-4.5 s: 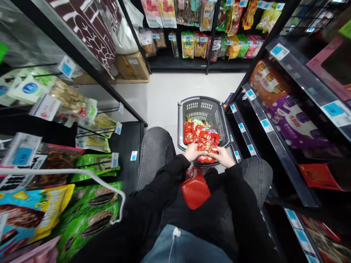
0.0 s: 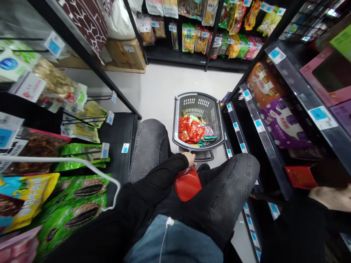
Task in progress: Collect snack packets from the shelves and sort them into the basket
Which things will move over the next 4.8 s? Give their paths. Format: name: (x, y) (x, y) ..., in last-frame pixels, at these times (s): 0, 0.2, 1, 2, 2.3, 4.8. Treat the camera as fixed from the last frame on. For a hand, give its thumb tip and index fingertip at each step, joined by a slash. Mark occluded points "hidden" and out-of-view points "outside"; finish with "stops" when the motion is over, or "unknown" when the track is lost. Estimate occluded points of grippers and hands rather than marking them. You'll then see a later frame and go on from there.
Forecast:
left hand: (196, 164)/(193, 159) (205, 161)/(205, 153) (207, 148)/(204, 148) (207, 148)/(204, 148) (206, 147)/(205, 146) (196, 161)/(192, 158)

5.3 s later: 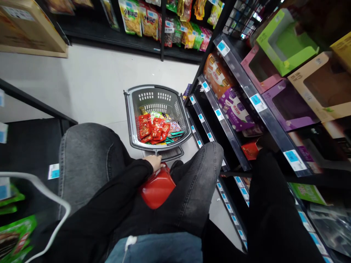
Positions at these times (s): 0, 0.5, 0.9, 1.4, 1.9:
red snack packet: hidden (265, 144) (242, 148) (168, 144) (168, 144)
left hand: (164, 164)/(159, 161) (164, 165)/(159, 161) (179, 162)/(177, 143) (169, 152)/(167, 150) (168, 149)/(165, 149)

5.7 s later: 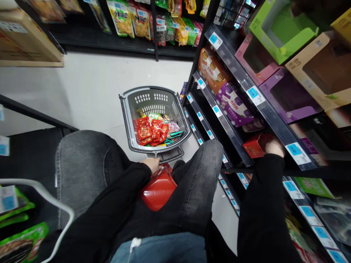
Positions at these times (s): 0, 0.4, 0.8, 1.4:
red snack packet: (265, 140) (268, 144) (178, 157) (166, 147)
left hand: (162, 167)/(159, 162) (166, 164)/(164, 159) (170, 166)/(175, 156) (167, 152)/(160, 155)
right hand: (270, 143)/(270, 142) (281, 154)/(278, 148) (185, 142)/(182, 143) (165, 154)/(165, 150)

